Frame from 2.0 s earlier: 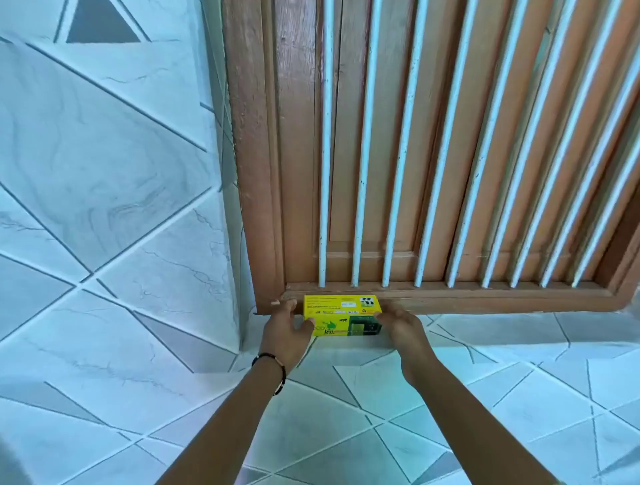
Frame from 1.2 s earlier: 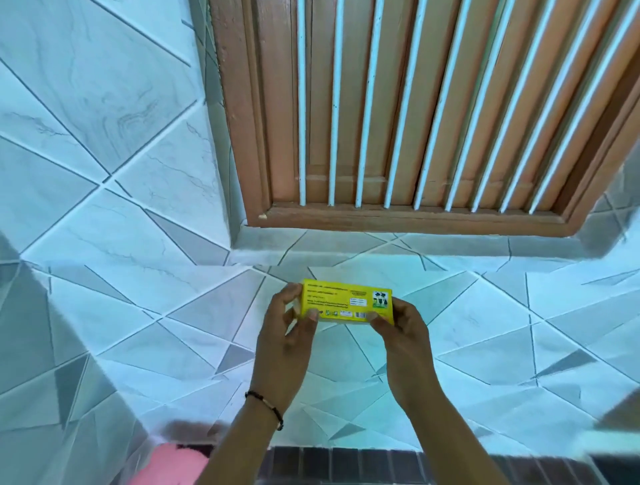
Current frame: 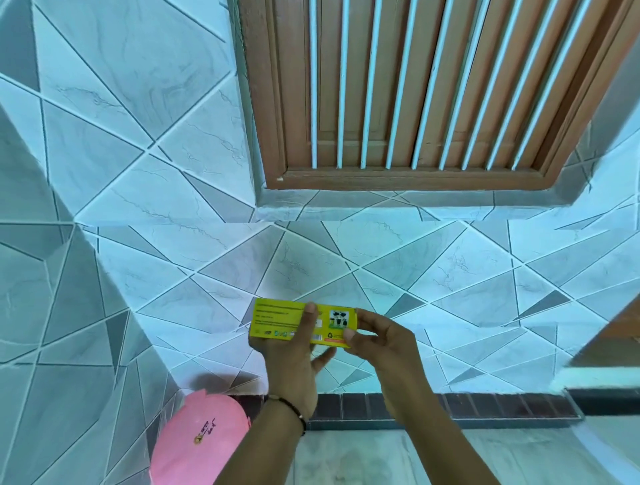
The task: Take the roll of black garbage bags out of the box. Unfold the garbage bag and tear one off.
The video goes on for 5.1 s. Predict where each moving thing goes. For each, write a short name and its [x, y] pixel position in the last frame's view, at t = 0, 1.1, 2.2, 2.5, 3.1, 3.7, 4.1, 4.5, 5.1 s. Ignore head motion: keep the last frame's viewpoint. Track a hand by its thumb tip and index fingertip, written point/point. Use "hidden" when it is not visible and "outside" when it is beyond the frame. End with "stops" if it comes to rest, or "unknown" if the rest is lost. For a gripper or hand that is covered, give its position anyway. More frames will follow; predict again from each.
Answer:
yellow garbage bag box: [303, 323] [277, 318] [264, 290] [256, 279] [317, 185] [327, 185] stops
roll of black garbage bags: hidden hidden [330, 322] [365, 303] [391, 245] [393, 232] [386, 245] [347, 282] [297, 347]
left hand: [316, 303]/[287, 308] [285, 295]/[291, 303] [272, 283]/[271, 284] [256, 274]/[258, 275] [322, 173]/[314, 185] [329, 173]/[341, 196] [381, 228]/[376, 235] [350, 259]/[348, 261] [319, 323]/[328, 330]
right hand: [341, 335]/[347, 313] [337, 341]/[327, 333] [324, 344]/[335, 315] [359, 326]/[372, 304] [388, 263]/[396, 245] [392, 248]/[398, 233] [386, 260]/[397, 238] [355, 279]/[363, 286] [317, 330]/[315, 332]

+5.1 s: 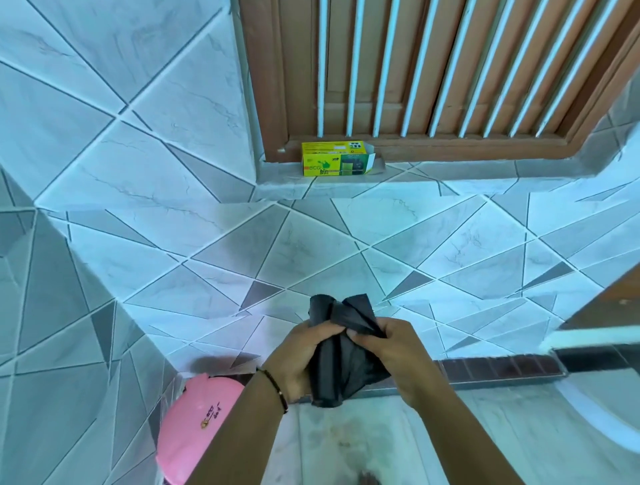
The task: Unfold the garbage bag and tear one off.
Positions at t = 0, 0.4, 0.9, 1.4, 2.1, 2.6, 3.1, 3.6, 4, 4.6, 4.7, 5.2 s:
roll of black garbage bags: [325, 351] [304, 357] [316, 325] [315, 332] [335, 329] [340, 330] [333, 331] [340, 341] [345, 342] [337, 334] [342, 335] [345, 332]
single black garbage bag: [362, 342] [365, 344] [388, 322] [395, 320] [397, 308] [439, 330] [411, 321] [421, 343] [405, 353] [404, 343] [398, 358] [414, 364]
left hand: [349, 324]/[355, 328] [322, 324]/[340, 335] [329, 301]/[341, 300] [338, 315]/[345, 316] [349, 301]/[359, 301] [361, 297]/[374, 300] [340, 282]/[361, 289] [335, 289]/[356, 294] [350, 294]/[375, 302] [338, 286]/[353, 291] [343, 287]/[369, 296] [350, 289]/[363, 291]
right hand: [346, 332]/[345, 334] [379, 314]/[372, 322] [460, 316]/[391, 304] [429, 316]/[426, 306] [396, 307]/[388, 300] [403, 304]/[370, 303] [441, 285]/[401, 286] [424, 292]/[414, 289] [399, 308]/[379, 306] [421, 306]/[375, 298] [396, 310]/[367, 305] [433, 289]/[392, 290]

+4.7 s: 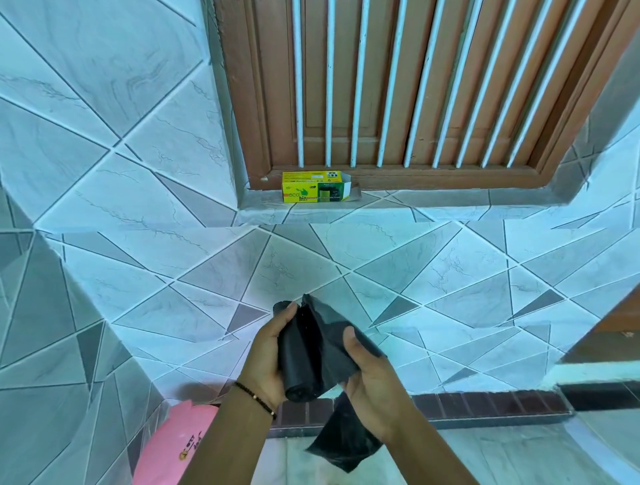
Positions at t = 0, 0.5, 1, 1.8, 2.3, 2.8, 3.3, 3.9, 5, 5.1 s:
roll of black garbage bags: [296, 351] [301, 349] [307, 349] [305, 362] [299, 339] [290, 338] [295, 336] [260, 311] [371, 270] [373, 265]
single black garbage bag: [348, 375] [367, 383] [396, 405] [383, 402] [380, 384] [375, 381] [391, 398] [423, 367] [410, 338] [407, 329]
left hand: [301, 305]/[323, 313] [306, 306]/[322, 309] [327, 309]/[335, 314] [330, 324]/[336, 321] [315, 300]/[315, 298] [286, 295]/[304, 303] [301, 300]/[319, 298] [261, 282]/[262, 276] [366, 265]/[346, 261] [366, 256]/[350, 258]
right hand: [343, 326]/[326, 323] [385, 307]/[353, 309] [401, 326]/[375, 337] [345, 320]/[349, 330] [370, 301]/[368, 306] [363, 301]/[361, 306] [370, 316]/[367, 326] [407, 283]/[427, 314] [392, 280]/[387, 264] [389, 271]/[387, 260]

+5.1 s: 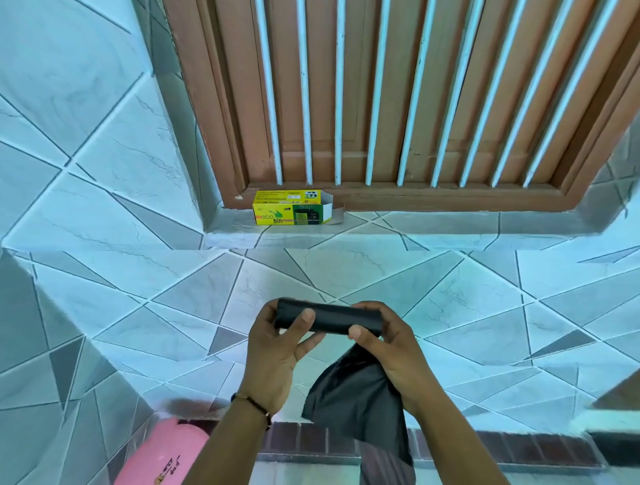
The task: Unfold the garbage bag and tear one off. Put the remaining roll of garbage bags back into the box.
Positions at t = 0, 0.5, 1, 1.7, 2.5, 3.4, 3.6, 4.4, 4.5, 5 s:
yellow garbage bag box: [290, 207] [290, 207] [290, 203] [301, 264] [297, 341] [325, 376] [325, 378] [349, 394] [355, 394] [348, 385]
roll of black garbage bags: [329, 318] [346, 249] [349, 238] [375, 259] [393, 350] [362, 360] [361, 364] hidden hidden hidden
single black garbage bag: [362, 408] [356, 315] [353, 304] [381, 328] [456, 479] outside outside outside outside outside
left hand: [314, 311]/[306, 305] [308, 225]/[297, 210] [304, 215]/[303, 182] [312, 286]/[303, 248] [318, 366]/[322, 317] [346, 402]/[329, 347] [344, 408]/[326, 349] [364, 417]/[366, 342] [368, 419]/[369, 345] [364, 410]/[359, 339]
right hand: [347, 328]/[350, 310] [364, 257]/[358, 257] [362, 244]/[364, 248] [386, 284]/[399, 257] [417, 373]/[420, 338] [390, 391]/[380, 371] [386, 388]/[384, 354] [384, 379]/[375, 364] [383, 380]/[369, 359] [376, 377]/[364, 332]

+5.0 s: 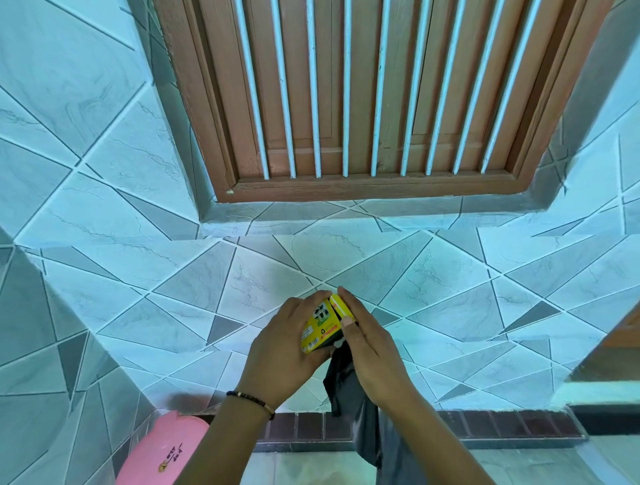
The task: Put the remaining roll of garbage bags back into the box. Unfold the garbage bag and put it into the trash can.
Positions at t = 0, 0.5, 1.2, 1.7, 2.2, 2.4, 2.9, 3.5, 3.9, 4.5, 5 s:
yellow garbage bag box: [322, 324] [312, 311] [285, 267] [277, 238] [270, 199] stops
single black garbage bag: [366, 415] [351, 392] [310, 322] [289, 281] [292, 279] [297, 277] [305, 292] [319, 362] [294, 415] outside outside
left hand: [337, 346]/[331, 290] [328, 331]/[318, 276] [298, 282]/[291, 239] [283, 250]/[280, 216] [278, 206]/[291, 180] [283, 204]/[288, 182] [289, 238]/[287, 247] [306, 330]/[308, 320] [283, 337]/[285, 328] [185, 428]/[197, 426] [171, 455]/[186, 453]
right hand: [344, 317]/[336, 286] [334, 297]/[326, 270] [293, 252]/[291, 239] [283, 227]/[297, 218] [311, 224]/[304, 229] [318, 222]/[313, 224] [306, 262]/[308, 267] [327, 324]/[323, 315] [316, 341]/[314, 337] [219, 434]/[221, 422] outside/[200, 477]

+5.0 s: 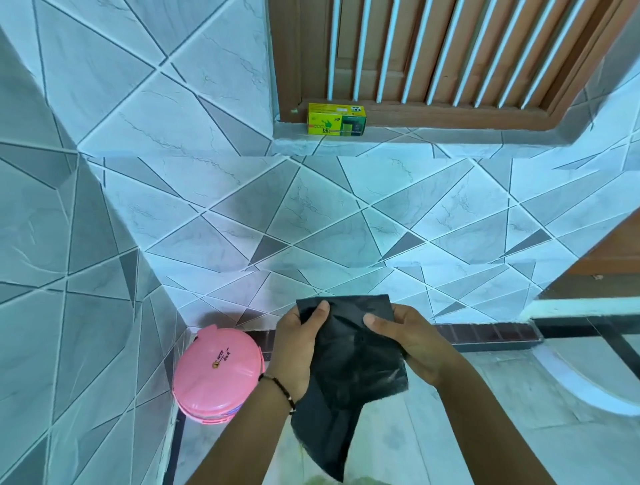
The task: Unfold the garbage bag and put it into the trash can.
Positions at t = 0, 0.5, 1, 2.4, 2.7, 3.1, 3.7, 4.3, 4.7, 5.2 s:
single black garbage bag: [345, 372] [377, 355] [376, 330] [389, 337] [406, 340] [377, 324] [357, 330] [369, 325] [379, 329] [386, 335]
left hand: [329, 303]/[335, 305] [364, 304]/[373, 306] [370, 300]/[376, 301] [361, 285]/[357, 308] [380, 298]/[377, 286] [328, 282]/[339, 289] [336, 287]/[342, 289] [328, 275]/[336, 286] [363, 285]/[371, 292] [360, 286]/[368, 294]
right hand: [362, 317]/[353, 317] [386, 293]/[385, 289] [396, 281]/[394, 289] [392, 288]/[388, 293] [385, 289]/[386, 301] [387, 287]/[385, 305] [365, 306]/[369, 285] [370, 299]/[384, 313] [382, 285]/[390, 304] [377, 294]/[379, 305]

